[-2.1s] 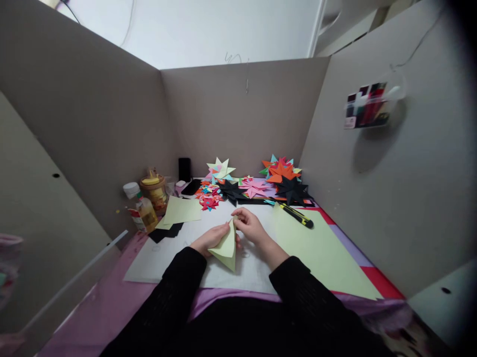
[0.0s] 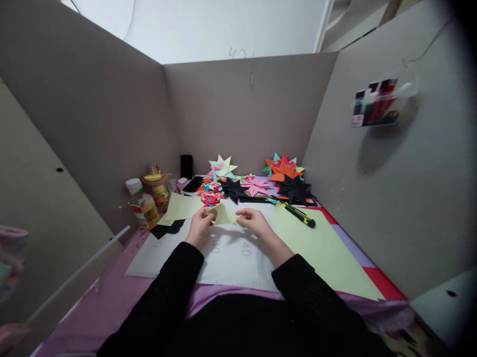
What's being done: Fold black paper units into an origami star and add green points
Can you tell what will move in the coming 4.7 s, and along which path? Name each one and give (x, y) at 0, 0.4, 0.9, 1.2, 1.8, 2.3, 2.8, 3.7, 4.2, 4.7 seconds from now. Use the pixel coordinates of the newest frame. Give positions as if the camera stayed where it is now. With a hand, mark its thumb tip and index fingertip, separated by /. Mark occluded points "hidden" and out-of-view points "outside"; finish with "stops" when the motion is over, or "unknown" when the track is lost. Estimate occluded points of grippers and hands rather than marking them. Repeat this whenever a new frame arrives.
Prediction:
pale green folded paper unit: (225, 215) (230, 221) (231, 222) (233, 224) (232, 223) (235, 229) (234, 227) (229, 221) (227, 227) (229, 230)
left hand: (217, 211)/(216, 211) (226, 221)/(226, 218) (225, 224)/(230, 218) (229, 226)/(234, 218) (230, 221)/(231, 217) (233, 224)/(235, 225) (230, 220)/(229, 226) (223, 216)/(209, 199) (227, 216)/(219, 207) (230, 219)/(223, 209)

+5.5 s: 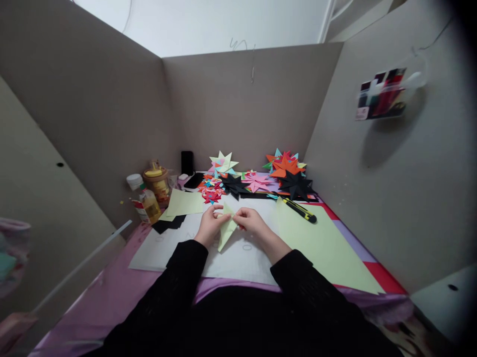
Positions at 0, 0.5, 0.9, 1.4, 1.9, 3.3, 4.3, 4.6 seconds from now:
pale green folded paper unit: (227, 229) (221, 235) (226, 224) (238, 205) (222, 216) (228, 179) (226, 181) (233, 176)
black origami star: (235, 184) (235, 184) (235, 184) (235, 184) (235, 184) (235, 184) (234, 183) (247, 179)
left hand: (231, 215)/(223, 208) (229, 214)/(222, 219) (223, 210)/(221, 206) (228, 217)/(227, 217) (228, 208)/(224, 202) (230, 182)/(230, 187) (227, 182)/(228, 185) (235, 180)/(234, 183)
right hand: (233, 219)/(237, 222) (230, 223)/(235, 230) (235, 217)/(242, 224) (247, 203)/(251, 212) (227, 213)/(234, 218) (241, 167)/(240, 172) (235, 178)/(237, 179) (250, 173)/(254, 175)

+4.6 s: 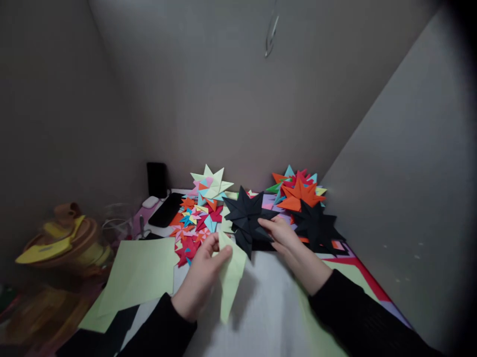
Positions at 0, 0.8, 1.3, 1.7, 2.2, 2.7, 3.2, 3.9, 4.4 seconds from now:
pale green folded paper unit: (232, 273) (235, 333) stops
black origami star: (247, 218) (233, 261) (234, 263) (231, 279) (233, 279) (232, 275) (229, 267) (227, 268) (225, 268)
left hand: (232, 249)/(230, 244) (219, 263)/(216, 259) (221, 269)/(221, 256) (219, 264)/(209, 263) (220, 270)/(213, 260) (223, 269)/(225, 258) (215, 260)/(218, 254) (220, 267)/(219, 255) (216, 268)/(216, 253)
right hand: (256, 220)/(262, 221) (269, 252)/(249, 242) (250, 266)/(242, 259) (247, 272)/(242, 271) (250, 259)/(250, 266) (255, 249)/(249, 258) (255, 250)/(262, 257) (253, 251)/(258, 262) (255, 268)/(255, 271)

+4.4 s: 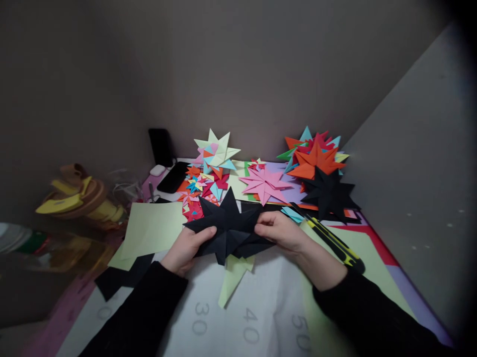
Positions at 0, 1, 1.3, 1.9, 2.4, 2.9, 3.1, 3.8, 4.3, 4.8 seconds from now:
pale green folded paper unit: (234, 275) (234, 275) (234, 275) (242, 248) (230, 240) (220, 234) (220, 234) (221, 235) (229, 237) (231, 236)
black origami star: (227, 229) (236, 233) (248, 215) (269, 194) (266, 198) (255, 210) (257, 209) (255, 211) (247, 217) (247, 216)
left hand: (217, 227)/(218, 216) (220, 225)/(213, 226) (204, 212)/(212, 208) (247, 261)/(241, 230) (230, 227)/(224, 226) (218, 219)/(217, 225) (218, 220)/(218, 226) (217, 220)/(218, 225) (225, 225)/(221, 228) (217, 223)/(207, 221)
right hand: (255, 228)/(255, 231) (240, 234)/(234, 224) (252, 216)/(249, 212) (271, 198)/(267, 197) (271, 202)/(267, 197) (258, 218)/(258, 208) (261, 217)/(263, 204) (258, 219)/(259, 206) (248, 228)/(245, 215) (251, 225)/(248, 215)

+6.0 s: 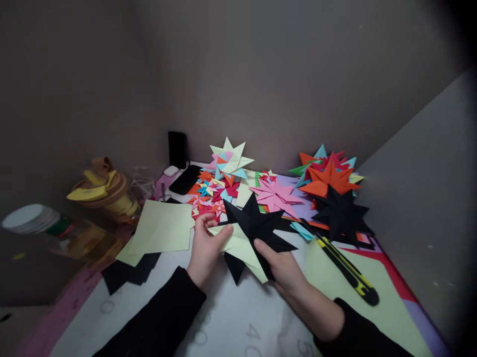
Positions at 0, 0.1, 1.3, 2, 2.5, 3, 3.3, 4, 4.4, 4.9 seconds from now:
pale green folded paper unit: (241, 248) (240, 247) (229, 257) (232, 247) (235, 251) stops
black origami star: (253, 232) (252, 233) (243, 243) (248, 238) stops
left hand: (232, 225)/(214, 217) (232, 225)/(213, 216) (231, 232)/(217, 216) (237, 236)/(234, 230) (225, 232)/(228, 227) (225, 231)/(230, 227) (224, 230)/(226, 234) (219, 231)/(211, 233) (219, 229)/(228, 227) (225, 234)/(230, 226)
right hand: (257, 239)/(253, 224) (256, 239)/(253, 224) (270, 266)/(237, 253) (261, 255)/(240, 244) (254, 261)/(240, 243) (252, 264)/(239, 246) (254, 262)/(240, 242) (254, 266)/(239, 245) stops

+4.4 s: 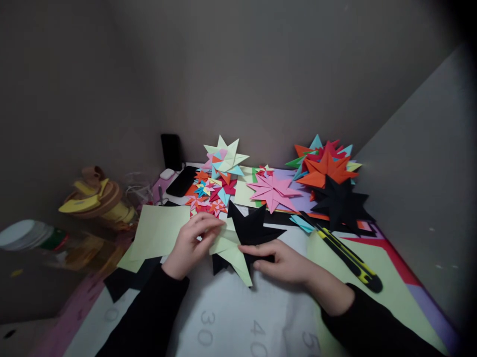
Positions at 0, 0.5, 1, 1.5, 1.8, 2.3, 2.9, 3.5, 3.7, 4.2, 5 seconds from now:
pale green folded paper unit: (232, 251) (232, 251) (234, 253) (235, 255) (237, 257) (232, 259) (234, 256) (233, 250) (234, 252) (234, 251) (237, 240)
left hand: (216, 230)/(225, 227) (222, 235)/(227, 226) (225, 244)/(229, 237) (223, 241)/(227, 237) (225, 242)/(234, 236) (220, 231)/(222, 233) (217, 224)/(212, 239) (212, 221)/(208, 223) (213, 221)/(209, 231) (232, 235)/(221, 211) (215, 228)/(211, 204)
right hand: (254, 267)/(236, 248) (255, 266)/(236, 247) (257, 266)/(235, 248) (257, 266)/(236, 249) (259, 268)/(237, 250) (257, 273)/(237, 255) (257, 269)/(238, 250) (256, 265)/(239, 243) (257, 265)/(240, 246) (256, 265)/(239, 244) (260, 257)/(246, 235)

